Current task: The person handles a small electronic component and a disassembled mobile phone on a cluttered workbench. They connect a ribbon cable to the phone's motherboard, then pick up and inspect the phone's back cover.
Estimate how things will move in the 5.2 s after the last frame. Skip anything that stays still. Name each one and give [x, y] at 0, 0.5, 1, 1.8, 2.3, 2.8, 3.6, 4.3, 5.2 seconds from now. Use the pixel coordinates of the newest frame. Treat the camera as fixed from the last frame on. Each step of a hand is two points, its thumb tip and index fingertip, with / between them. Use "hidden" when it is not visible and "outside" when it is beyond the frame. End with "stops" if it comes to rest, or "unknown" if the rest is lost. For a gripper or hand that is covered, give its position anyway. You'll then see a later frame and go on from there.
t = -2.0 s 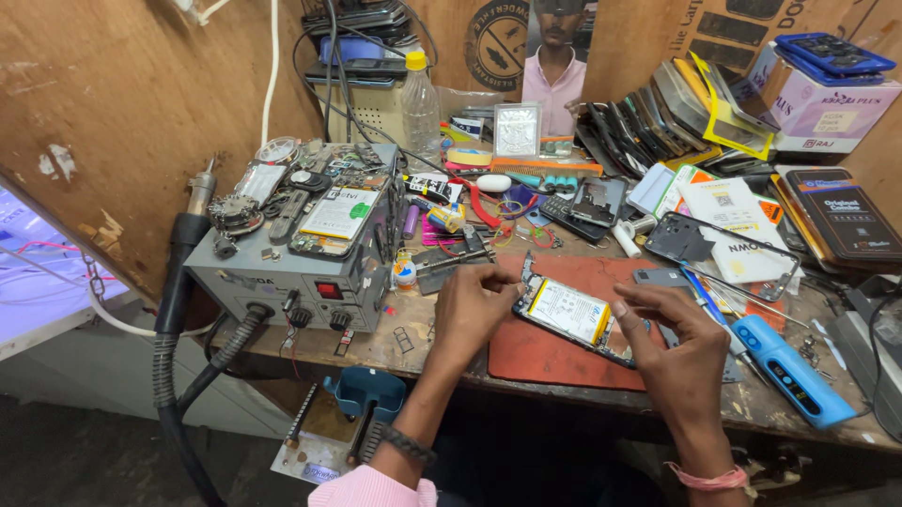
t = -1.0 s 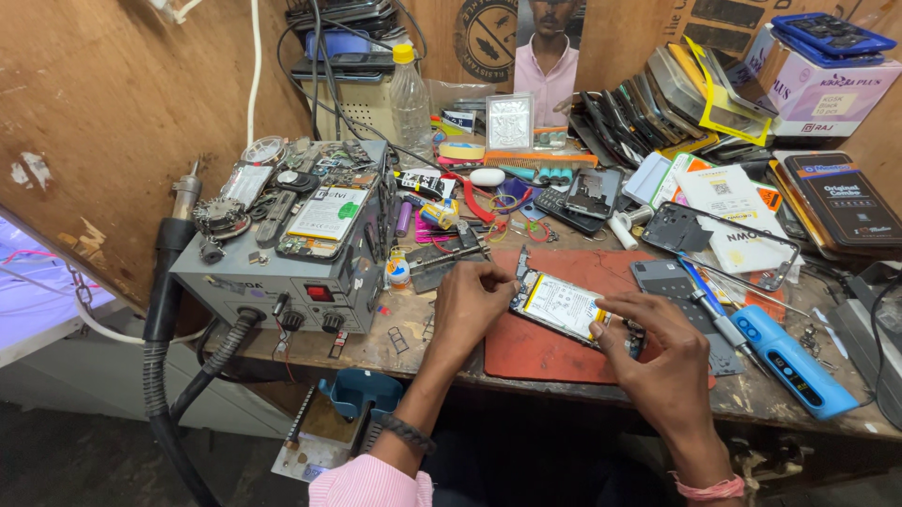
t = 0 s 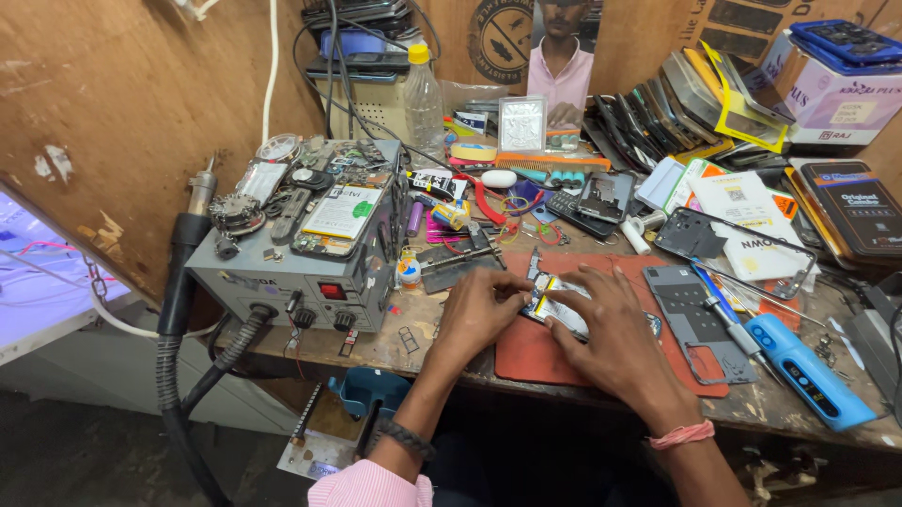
disassembled phone with exposed battery: [575, 311] [564, 308] [557, 310] [575, 308] [582, 304] [614, 307] stops
left hand: [530, 295]/[529, 282] [527, 297]/[527, 283] [527, 297]/[527, 283] [523, 296]/[517, 289] [536, 280]/[543, 276] [566, 274]/[571, 256] [581, 275]/[575, 242] [584, 263]/[573, 247] [591, 270]/[582, 246]
right hand: [553, 323]/[550, 290] [573, 320]/[547, 293] [568, 301]/[538, 285] [577, 342]/[585, 281] [574, 337]/[590, 264] [592, 280]/[586, 260] [596, 264]/[601, 249] [599, 264]/[600, 248] [600, 264]/[606, 244]

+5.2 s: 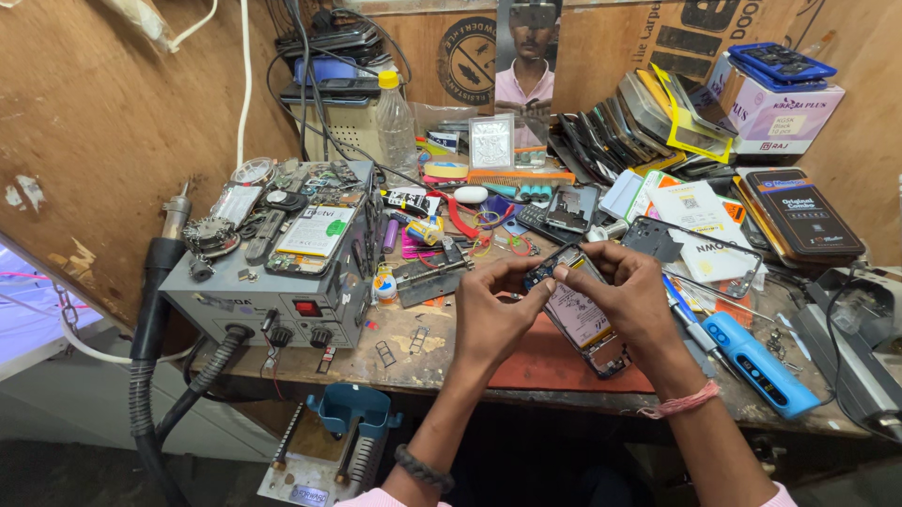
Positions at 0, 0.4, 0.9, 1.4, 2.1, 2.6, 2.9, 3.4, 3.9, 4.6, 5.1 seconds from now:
disassembled phone with exposed battery: [582, 311] [583, 310] [584, 313] [583, 313] [579, 313] [579, 315] [581, 317] [580, 316] [562, 313] [560, 344] [562, 343]
left hand: [553, 280]/[545, 258] [551, 280]/[546, 257] [553, 283]/[548, 261] [546, 281]/[547, 260] [548, 287]/[538, 257] [544, 290]/[538, 259] [547, 294]/[542, 258] [534, 289]/[535, 262] [512, 290]/[519, 275] [498, 349]/[490, 334] [501, 366]/[513, 356]
right hand: [562, 274]/[568, 255] [567, 276]/[569, 264] [566, 274]/[567, 263] [564, 280]/[568, 261] [562, 279]/[560, 260] [558, 280]/[564, 265] [558, 279]/[564, 265] [557, 282]/[560, 267] [555, 297]/[563, 252] [562, 384]/[547, 313] [565, 382]/[542, 315]

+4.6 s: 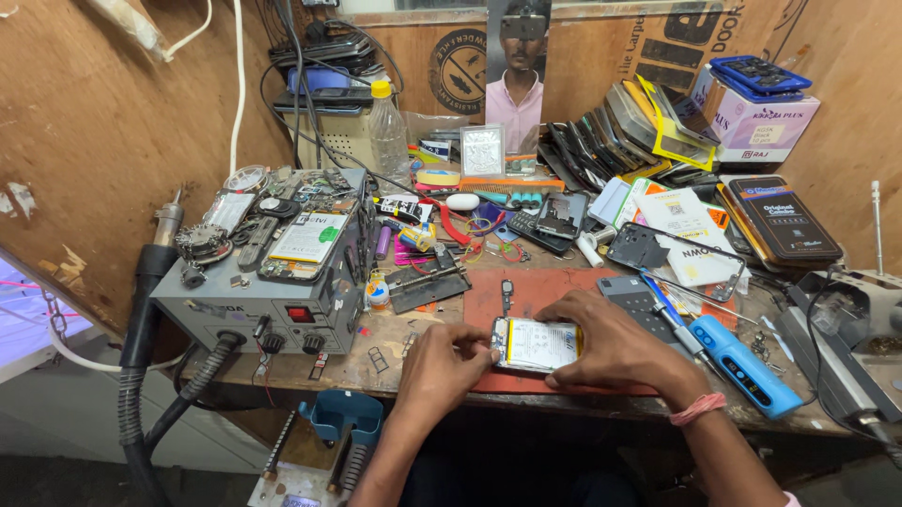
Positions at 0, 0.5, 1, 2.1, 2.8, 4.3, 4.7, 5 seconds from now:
disassembled phone with exposed battery: [552, 346] [555, 345] [555, 349] [554, 345] [568, 345] [529, 304] [528, 321] [542, 348]
left hand: [492, 352]/[484, 337] [495, 367]/[507, 358] [492, 366]/[511, 355] [529, 377]/[524, 351] [547, 376]/[549, 336] [510, 294]/[509, 286] [521, 327]/[512, 318] [479, 311]/[447, 298]
right hand: [555, 385]/[540, 316] [558, 384]/[535, 318] [596, 355]/[593, 324] [570, 385]/[562, 364] [599, 382]/[606, 359] [576, 338]/[590, 312] [527, 367]/[561, 310] [551, 390]/[563, 324]

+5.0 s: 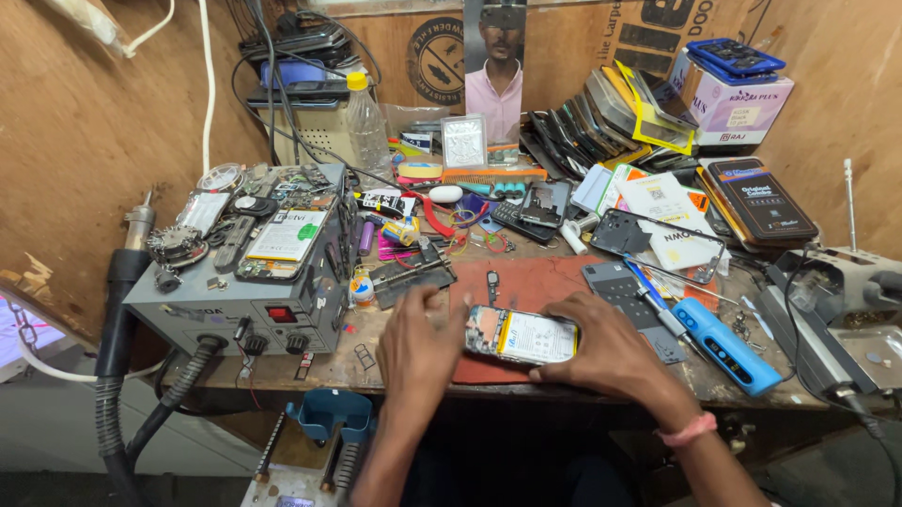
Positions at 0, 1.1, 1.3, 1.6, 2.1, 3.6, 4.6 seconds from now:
small black and silver phone component: [493, 286] [559, 287] [568, 302] [567, 292] [584, 319] [572, 325] [575, 328]
left hand: [464, 302]/[431, 290] [548, 286]/[549, 258] [555, 295]/[549, 303] [552, 299]/[545, 305] [534, 307]/[531, 291] [546, 329]/[549, 310] [548, 334]/[557, 313]
right hand: [538, 377]/[548, 312] [581, 307]/[573, 297] [591, 299]/[577, 286] [568, 324]/[578, 276] [586, 354]/[583, 294] [581, 343]/[580, 328] [583, 339]/[579, 324]

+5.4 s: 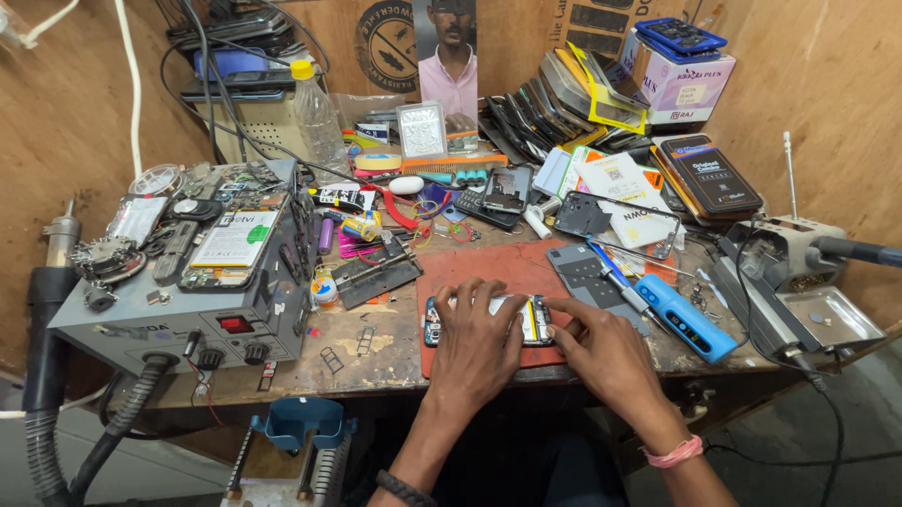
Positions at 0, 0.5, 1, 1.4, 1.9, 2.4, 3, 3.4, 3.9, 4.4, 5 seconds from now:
black phone back frame: [616, 225] [616, 225] [616, 225] [616, 225] [616, 225] [616, 225] [616, 225] [595, 218] [608, 216] [606, 187] [604, 236]
left hand: [518, 323]/[522, 300] [517, 325]/[525, 300] [517, 326]/[525, 301] [516, 323]/[525, 302] [515, 320]/[521, 299] [509, 324]/[517, 302] [470, 303]/[474, 287] [463, 299]/[467, 285] [440, 293]/[432, 277] [443, 287]/[436, 274] [461, 229]/[475, 225]
right hand: [552, 333]/[550, 309] [547, 331]/[545, 306] [545, 328]/[540, 307] [543, 328]/[540, 317] [548, 325]/[541, 303] [542, 325]/[533, 313] [547, 321]/[539, 309] [600, 237]/[606, 190] [650, 249]/[641, 209] [596, 249]/[653, 189] [568, 305]/[609, 249]

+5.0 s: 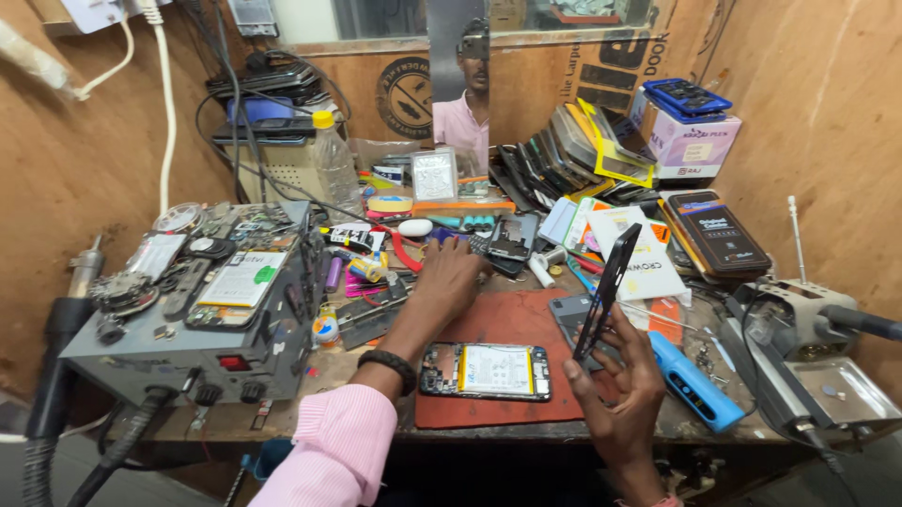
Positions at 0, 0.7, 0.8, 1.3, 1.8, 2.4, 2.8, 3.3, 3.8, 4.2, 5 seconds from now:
black phone back frame: [606, 294] [622, 295] [620, 295] [623, 298] [545, 316] [539, 320] [548, 323] [560, 334] [603, 331] [588, 340] [589, 353]
left hand: [470, 275]/[484, 272] [471, 274]/[468, 273] [473, 271]/[467, 268] [495, 304]/[489, 294] [461, 350]/[462, 334] [502, 321]/[504, 313] [506, 315]/[512, 317] [515, 320]/[520, 324] [523, 330]/[520, 318] [524, 321]/[525, 311] [582, 348]/[579, 331]
right hand: [570, 362]/[613, 306] [580, 357]/[624, 305] [577, 358]/[621, 306] [579, 361]/[622, 307] [545, 375]/[585, 309] [536, 378]/[580, 309] [558, 363]/[580, 312] [607, 335]/[560, 317] [646, 345]/[582, 311] [638, 328]/[560, 320] [636, 342]/[569, 325]

